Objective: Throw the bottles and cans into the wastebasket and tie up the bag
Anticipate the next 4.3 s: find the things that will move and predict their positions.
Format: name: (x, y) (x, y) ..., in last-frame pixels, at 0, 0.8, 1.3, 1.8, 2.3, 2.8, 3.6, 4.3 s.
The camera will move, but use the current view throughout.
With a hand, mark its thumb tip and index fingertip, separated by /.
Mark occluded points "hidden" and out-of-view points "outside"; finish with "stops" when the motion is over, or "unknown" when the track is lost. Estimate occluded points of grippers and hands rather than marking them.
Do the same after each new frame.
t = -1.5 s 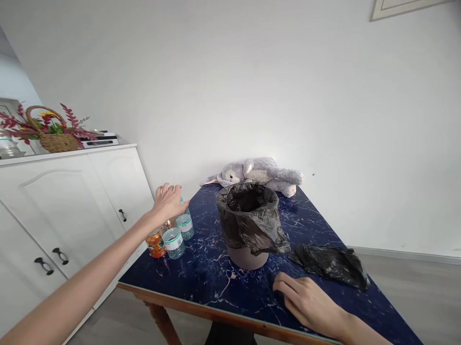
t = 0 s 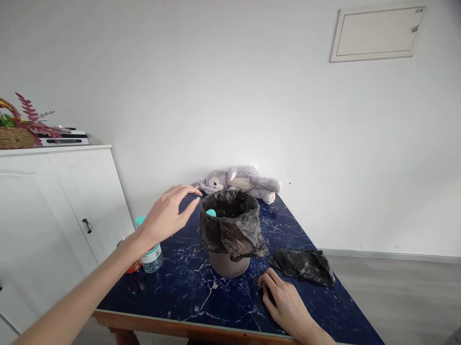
clear plastic bottle with teal cap: (151, 253) (154, 250) (157, 210) (186, 212) (214, 214) stops
orange soda can: (146, 237) (146, 237) (146, 237) (146, 237) (146, 237) (146, 237) (165, 199) (226, 214)
left hand: (199, 200)/(201, 197) (159, 236)/(158, 227) (137, 203)/(119, 184) unknown

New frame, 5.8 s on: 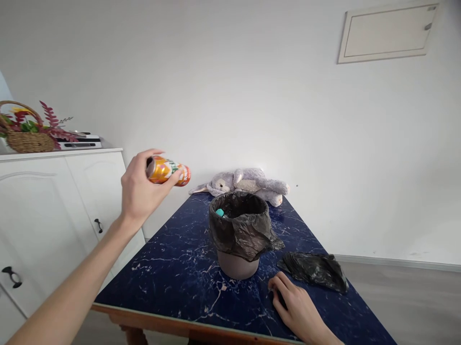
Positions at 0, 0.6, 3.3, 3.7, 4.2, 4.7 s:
orange soda can: (169, 172) (224, 183) hidden hidden hidden hidden
black bin liner bag: (242, 225) (242, 225) (231, 203) (228, 193) (226, 190) (230, 188)
left hand: (180, 172)/(162, 156) (230, 190)/(218, 165) (213, 190)/(217, 178) (215, 173)/(221, 175) (217, 179)/(218, 173) (218, 181)/(219, 182)
right hand: (277, 291)/(270, 292) (277, 290)/(270, 292) (258, 202)/(260, 192) (258, 178)/(255, 179) (259, 171)/(252, 174) (267, 174)/(264, 175)

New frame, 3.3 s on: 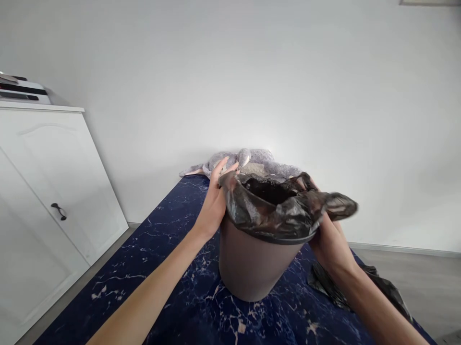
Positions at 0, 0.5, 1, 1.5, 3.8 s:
black bin liner bag: (272, 205) (264, 188) (266, 187) (272, 184) (258, 176)
left hand: (232, 177)/(234, 156) (238, 146)/(247, 151) (243, 158)/(242, 146) (239, 162)/(234, 164) (199, 129)/(192, 131)
right hand: (308, 202)/(300, 183) (306, 160)/(294, 162) (319, 148)/(306, 152) (331, 154)/(333, 155) (336, 149)/(319, 154)

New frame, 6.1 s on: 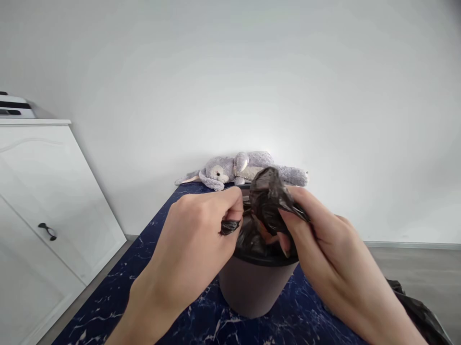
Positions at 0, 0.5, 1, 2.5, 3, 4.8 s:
black bin liner bag: (264, 220) (267, 228) (276, 217) (265, 211) (250, 225) (264, 216)
left hand: (225, 216)/(221, 232) (240, 214)/(233, 236) (243, 220)/(242, 244) (245, 187)/(260, 185) (206, 152)/(235, 147) (291, 218)/(288, 218)
right hand: (279, 215)/(270, 225) (311, 187)/(320, 232) unknown

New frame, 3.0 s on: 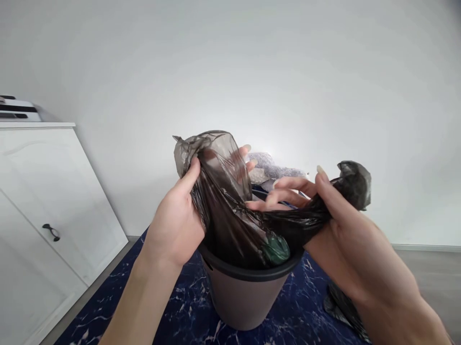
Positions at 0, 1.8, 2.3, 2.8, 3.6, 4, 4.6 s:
black bin liner bag: (249, 225) (262, 216) (224, 209) (257, 260) (275, 263) (263, 243) (277, 247)
left hand: (206, 154)/(234, 148) (287, 217)/(286, 218) (298, 269)/(320, 312) unknown
right hand: (323, 171)/(277, 187) (283, 199)/(300, 234) unknown

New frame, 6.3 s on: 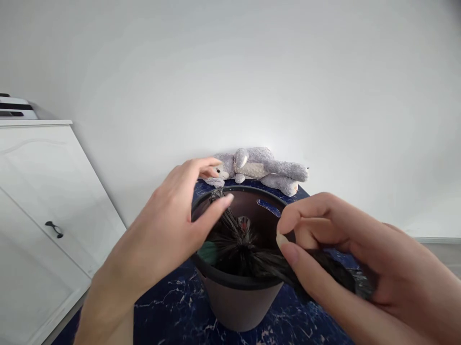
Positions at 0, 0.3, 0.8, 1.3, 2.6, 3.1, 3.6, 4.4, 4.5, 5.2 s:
black bin liner bag: hidden (250, 254) (255, 262) (254, 252) hidden hidden (359, 220) (309, 199) (309, 201) (323, 220)
gray-brown plastic wastebasket: (243, 276) (243, 276) (243, 276) (243, 276) (243, 276) (243, 276) (243, 276) (241, 239) (240, 240) (230, 258)
left hand: (229, 201)/(225, 175) (241, 252)/(247, 232) (241, 282)/(237, 251) (220, 233)/(229, 238) unknown

